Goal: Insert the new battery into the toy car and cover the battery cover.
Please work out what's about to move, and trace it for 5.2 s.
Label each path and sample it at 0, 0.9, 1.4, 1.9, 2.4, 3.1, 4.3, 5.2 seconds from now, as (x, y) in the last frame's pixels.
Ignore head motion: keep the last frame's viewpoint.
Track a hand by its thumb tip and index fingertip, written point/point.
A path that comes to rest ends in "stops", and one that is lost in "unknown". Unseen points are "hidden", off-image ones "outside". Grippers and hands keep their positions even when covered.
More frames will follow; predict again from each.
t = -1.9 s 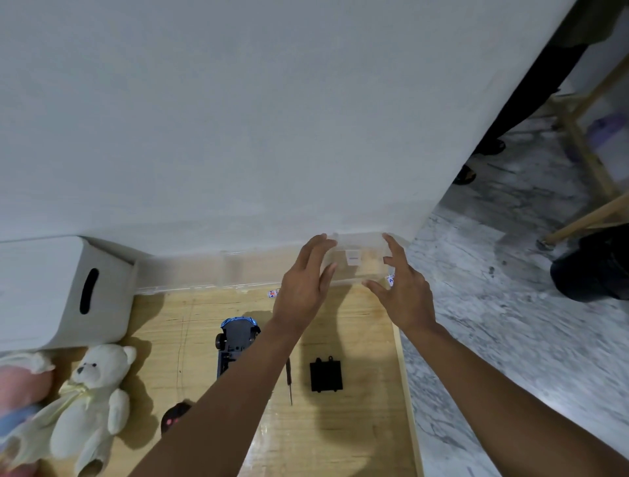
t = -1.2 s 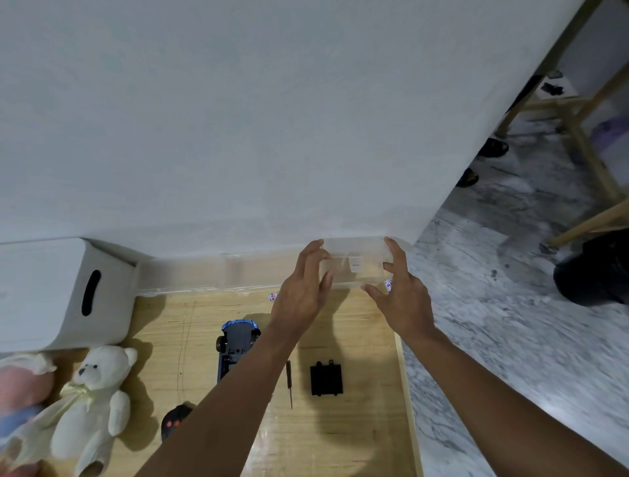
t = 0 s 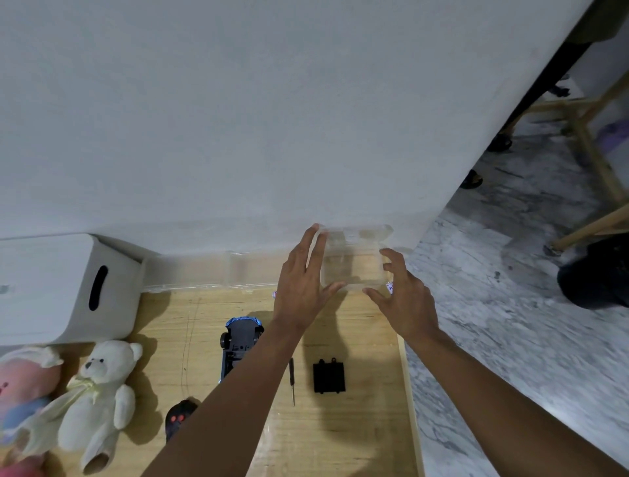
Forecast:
blue toy car: (240, 347) (240, 347) (240, 347) (240, 347) (240, 347) (240, 347) (243, 364) (236, 349)
bunch of blue-and-white batteries: (389, 287) (350, 262) (348, 268) (352, 266) (344, 276) stops
left hand: (348, 281)/(320, 231) (349, 278)/(319, 230) (349, 279)/(318, 228) (347, 279)/(318, 229) (348, 282)/(329, 241) (337, 295)/(336, 275) (237, 405)/(230, 332) (226, 378)/(218, 313)
right hand: (364, 289)/(383, 253) (337, 273)/(334, 258) (342, 273)/(336, 262) (345, 273)/(341, 259) (375, 253)/(373, 229) (365, 293)/(366, 275) (294, 319)/(278, 302) (310, 344)/(301, 319)

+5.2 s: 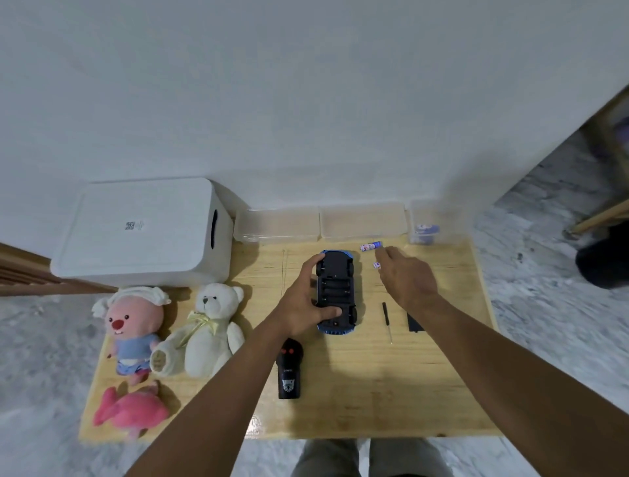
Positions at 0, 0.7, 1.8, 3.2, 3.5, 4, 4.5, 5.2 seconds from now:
blue toy car: (336, 292) (336, 290) (345, 276) (348, 278) (346, 280) (344, 283) (346, 286) (351, 279)
bunch of blue-and-white batteries: (372, 251) (371, 253) (361, 268) (351, 269) (348, 268) (347, 276) (349, 282) (351, 275)
left hand: (338, 312)/(324, 257) (338, 311)/(324, 255) (348, 301)/(329, 238) (349, 304)/(328, 236) (348, 307)/(326, 239) (347, 310)/(324, 243) (350, 312)/(326, 244) (354, 307)/(332, 237)
right hand: (400, 290)/(391, 268) (375, 261)/(381, 255) (356, 263)/(362, 263) (347, 255)/(340, 256) (344, 265)/(343, 262) (348, 284)/(343, 273) (338, 287)/(335, 278) (342, 281)/(340, 274)

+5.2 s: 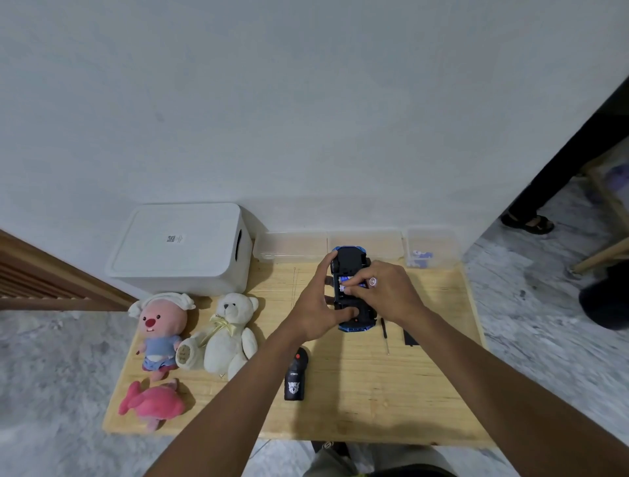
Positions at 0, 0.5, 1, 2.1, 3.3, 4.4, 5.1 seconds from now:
blue toy car: (353, 289) (351, 297) (352, 299) (369, 311) (394, 314) (392, 312) (357, 311)
black battery cover: (409, 338) (409, 338) (409, 338) (409, 338) (395, 308) (391, 310) (355, 309)
bunch of blue-and-white batteries: (352, 283) (353, 289) (352, 295) (368, 308) hidden hidden hidden
left hand: (354, 311)/(338, 252) (353, 321)/(337, 261) (353, 326)/(336, 264) (370, 336)/(355, 277) (394, 343)/(378, 282) (394, 339)/(372, 279) (358, 337)/(339, 281)
right hand: (344, 289)/(343, 283) (372, 281)/(362, 271) (359, 295)/(370, 288) (425, 330)/(420, 310) (396, 326)/(393, 296) (389, 314)/(387, 303) (387, 330)/(397, 326)

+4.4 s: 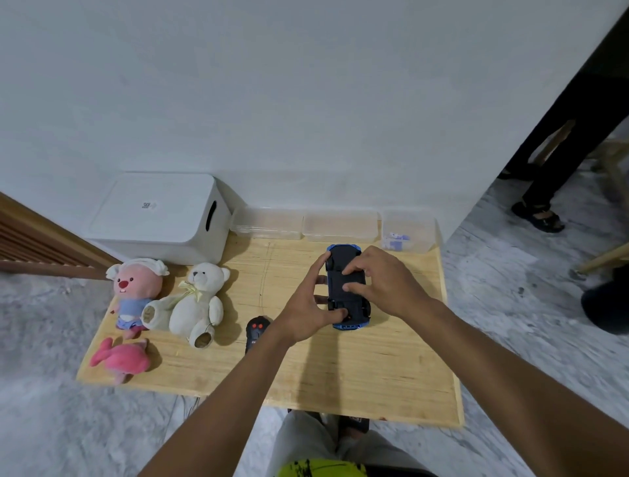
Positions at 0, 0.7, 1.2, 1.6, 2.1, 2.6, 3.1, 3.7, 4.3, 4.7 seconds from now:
blue toy car: (347, 286) (317, 285) (317, 286) (311, 271) (312, 270) (310, 268) (311, 263) (314, 261) (325, 254) (329, 249)
black battery cover: (347, 285) (315, 283) (316, 283) (310, 266) (308, 265) (308, 263) (309, 259) (310, 256) (323, 249) (328, 243)
small black screwdriver: hidden (350, 309) (360, 277) (320, 227) (321, 228) (319, 226) (318, 222) (317, 215) (327, 209) hidden
left hand: (346, 312)/(331, 253) (315, 310)/(302, 255) (314, 311)/(305, 256) (308, 294)/(300, 238) (308, 293)/(299, 237) (307, 291)/(298, 235) (308, 287)/(298, 232) (310, 283)/(301, 227) (324, 276)/(313, 221) (326, 271)/(317, 213)
right hand: (344, 288)/(343, 278) (351, 307)/(362, 304) (361, 277)/(360, 268) (326, 232)/(323, 226) (328, 232)/(324, 226) (325, 230)/(322, 224) (322, 227)/(322, 222) (316, 217)/(315, 210) (335, 210)/(327, 204) (340, 204)/(333, 199)

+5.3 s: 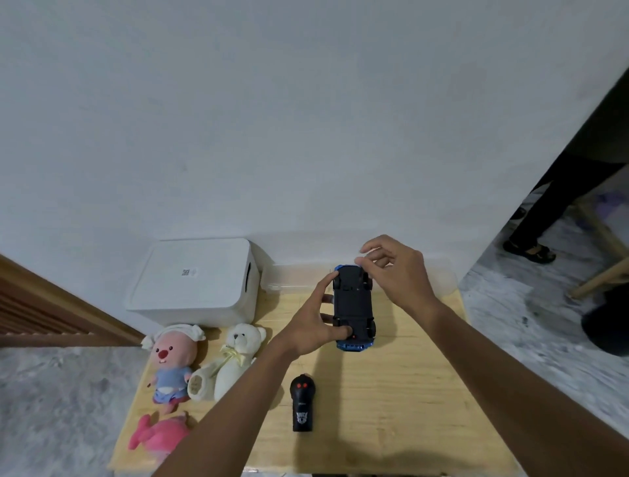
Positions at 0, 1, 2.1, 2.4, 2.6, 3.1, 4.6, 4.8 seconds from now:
blue toy car: (354, 307) (340, 304) (339, 317) (341, 318) (342, 315) (345, 312) stops
black battery cover: (353, 303) (338, 300) (338, 314) (340, 315) (342, 313) (345, 308) (351, 302) hidden
left hand: (351, 329)/(342, 273) (337, 326)/(326, 271) (337, 338)/(326, 284) (339, 339)/(328, 284) (340, 337)/(329, 282) (343, 333)/(331, 278) (329, 296)/(329, 278) (337, 299)/(331, 278)
right hand: (359, 258)/(362, 256) (346, 263)/(340, 256) (342, 278)/(340, 272) (344, 276)/(344, 274) (345, 276)/(338, 267) (350, 272)/(347, 266) (345, 303)/(342, 285) (335, 321)/(345, 291)

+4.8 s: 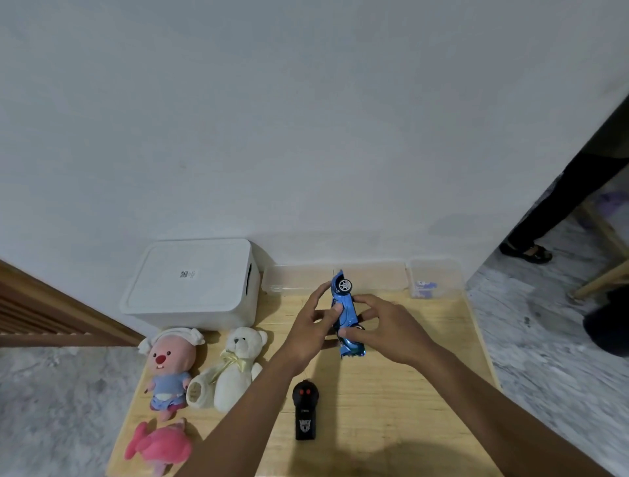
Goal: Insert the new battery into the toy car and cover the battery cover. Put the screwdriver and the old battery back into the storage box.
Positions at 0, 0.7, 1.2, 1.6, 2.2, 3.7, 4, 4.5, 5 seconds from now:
blue toy car: (347, 315) (366, 339) (371, 368) stops
left hand: (343, 304)/(336, 281) (361, 327)/(352, 301) (370, 359)/(363, 335) (370, 363)/(359, 336) (293, 296)/(275, 268) (295, 287)/(275, 248) (301, 280)/(275, 249) stops
right hand: (340, 328)/(350, 295) (369, 350)/(372, 312) (375, 381)/(379, 343) (377, 385)/(381, 346) (329, 293)/(323, 271) (334, 269)/(331, 264) (313, 280)/(317, 278) (312, 277)/(315, 276) (325, 275)/(331, 263)

